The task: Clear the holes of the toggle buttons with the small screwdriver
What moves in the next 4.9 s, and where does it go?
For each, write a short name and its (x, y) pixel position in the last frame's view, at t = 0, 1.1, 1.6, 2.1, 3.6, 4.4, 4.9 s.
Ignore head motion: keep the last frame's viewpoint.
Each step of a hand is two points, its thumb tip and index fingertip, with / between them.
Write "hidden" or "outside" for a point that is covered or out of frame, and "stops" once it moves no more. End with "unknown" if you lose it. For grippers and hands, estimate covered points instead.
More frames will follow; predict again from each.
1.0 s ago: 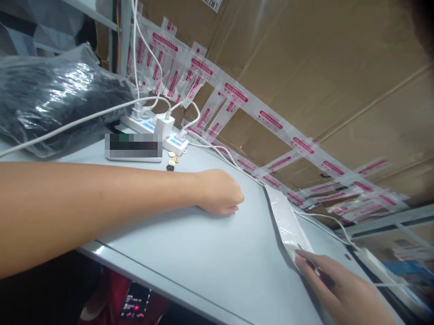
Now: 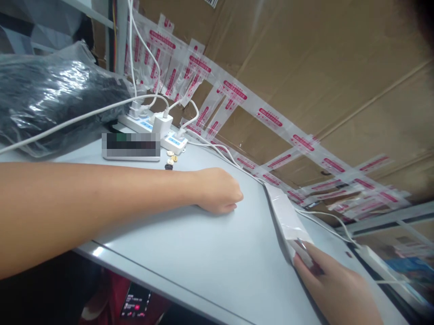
small red-handled screwdriver: (311, 259) (272, 196) (269, 197) (265, 199) (254, 195) stops
white toggle button: (170, 153) hidden hidden hidden (241, 175) stops
left hand: (233, 205)/(224, 205) (215, 149)/(210, 150) (187, 169)/(184, 166) unknown
right hand: (294, 255)/(292, 248) (261, 192)/(264, 211) (257, 193)/(260, 212) (254, 195)/(258, 214) (253, 198)/(242, 197) (251, 198)/(241, 203) (251, 198)/(241, 203)

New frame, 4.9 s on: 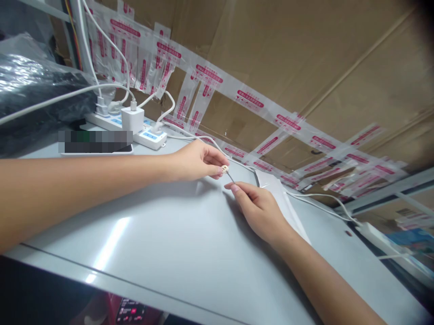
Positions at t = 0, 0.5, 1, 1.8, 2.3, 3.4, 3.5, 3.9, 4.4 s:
small red-handled screwdriver: (237, 186) (236, 190) (233, 192) (237, 189) (237, 190) (237, 191) (237, 191) (235, 192) (246, 192)
white toggle button: (224, 168) (227, 174) (224, 178) (228, 172) (229, 175) (225, 180) (225, 180) (222, 177) hidden
left hand: (224, 173)/(229, 167) (227, 177)/(230, 173) (221, 180)/(228, 179) (228, 178)/(230, 174) (226, 180)/(230, 178) (225, 186)/(224, 185) (227, 186)/(225, 186) (221, 183)/(222, 185) (231, 194)/(224, 196)
right hand: (233, 187)/(225, 193) (230, 188)/(222, 199) (230, 192)/(227, 207) (232, 187)/(225, 201) (231, 189)/(226, 203) (234, 191)/(230, 208) (234, 191)/(230, 208) (232, 192)/(231, 209) (230, 189)/(231, 202)

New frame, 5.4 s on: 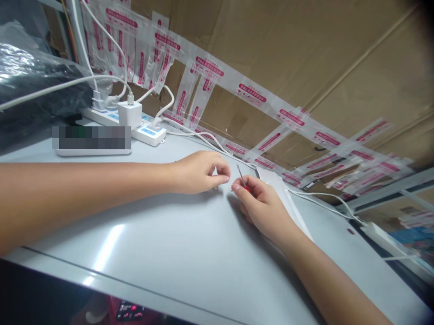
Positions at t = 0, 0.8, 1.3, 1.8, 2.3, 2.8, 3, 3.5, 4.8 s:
small red-handled screwdriver: (245, 187) (250, 185) (250, 184) (251, 186) (255, 185) (250, 184) (248, 183) stops
left hand: (226, 181)/(227, 185) (230, 181)/(233, 181) (231, 184)/(231, 179) (227, 188)/(230, 177) (216, 188)/(223, 194) (215, 182)/(227, 181) (221, 179)/(226, 174) (230, 178)/(229, 176) (233, 182)/(232, 182)

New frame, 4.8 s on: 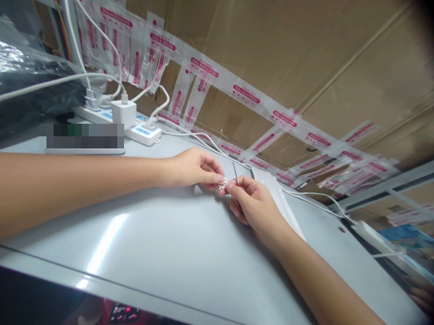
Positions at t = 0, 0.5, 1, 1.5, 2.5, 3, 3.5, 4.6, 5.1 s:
small red-handled screwdriver: (238, 184) (241, 184) (241, 185) (243, 185) (236, 191) (235, 192) (264, 190) (289, 239) (305, 235)
white toggle button: (223, 184) (225, 184) (224, 184) (222, 184) hidden hidden (244, 180) hidden hidden
left hand: (226, 182)/(226, 181) (229, 185)/(225, 183) (225, 190)/(230, 189) (220, 190)/(221, 186) (218, 195)/(212, 192) (219, 196)/(211, 193) (204, 179)/(204, 185) (219, 199)/(231, 164) (214, 132)/(194, 125)
right hand: (225, 184)/(229, 190) (224, 181)/(224, 191) (223, 182)/(227, 189) (225, 183)/(228, 190) (219, 193)/(224, 199) (220, 192)/(223, 199) (244, 181)/(251, 183) (282, 240)/(275, 233) (286, 225)/(288, 242)

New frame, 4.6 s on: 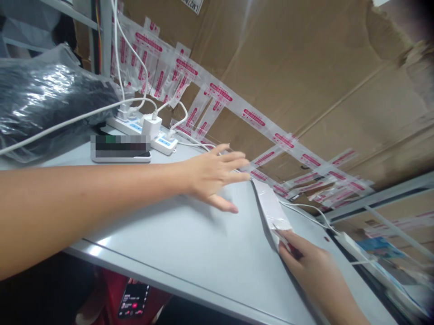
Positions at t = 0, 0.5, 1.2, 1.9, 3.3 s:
small red-handled screwdriver: (286, 244) (300, 241) (245, 189) (241, 187) hidden
yellow toggle button: (196, 169) (196, 169) (205, 169) (214, 169) hidden
left hand: (235, 208)/(244, 178) (234, 152)/(214, 143) (202, 175)/(197, 173) (213, 174)/(216, 175) (229, 196)/(225, 196)
right hand: (280, 244)/(274, 238) (286, 232)/(286, 246) (235, 183)/(246, 199) (235, 183)/(240, 199) unknown

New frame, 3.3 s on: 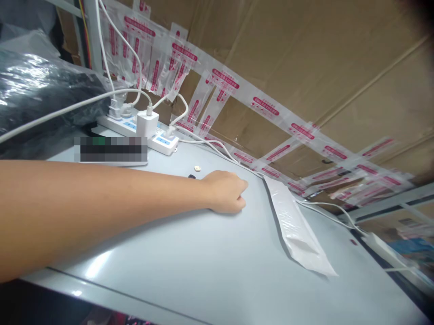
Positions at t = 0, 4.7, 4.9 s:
small red-handled screwdriver: hidden (297, 187) (272, 177)
left hand: (240, 200)/(235, 200) (243, 185)/(244, 184) (241, 180)/(244, 176)

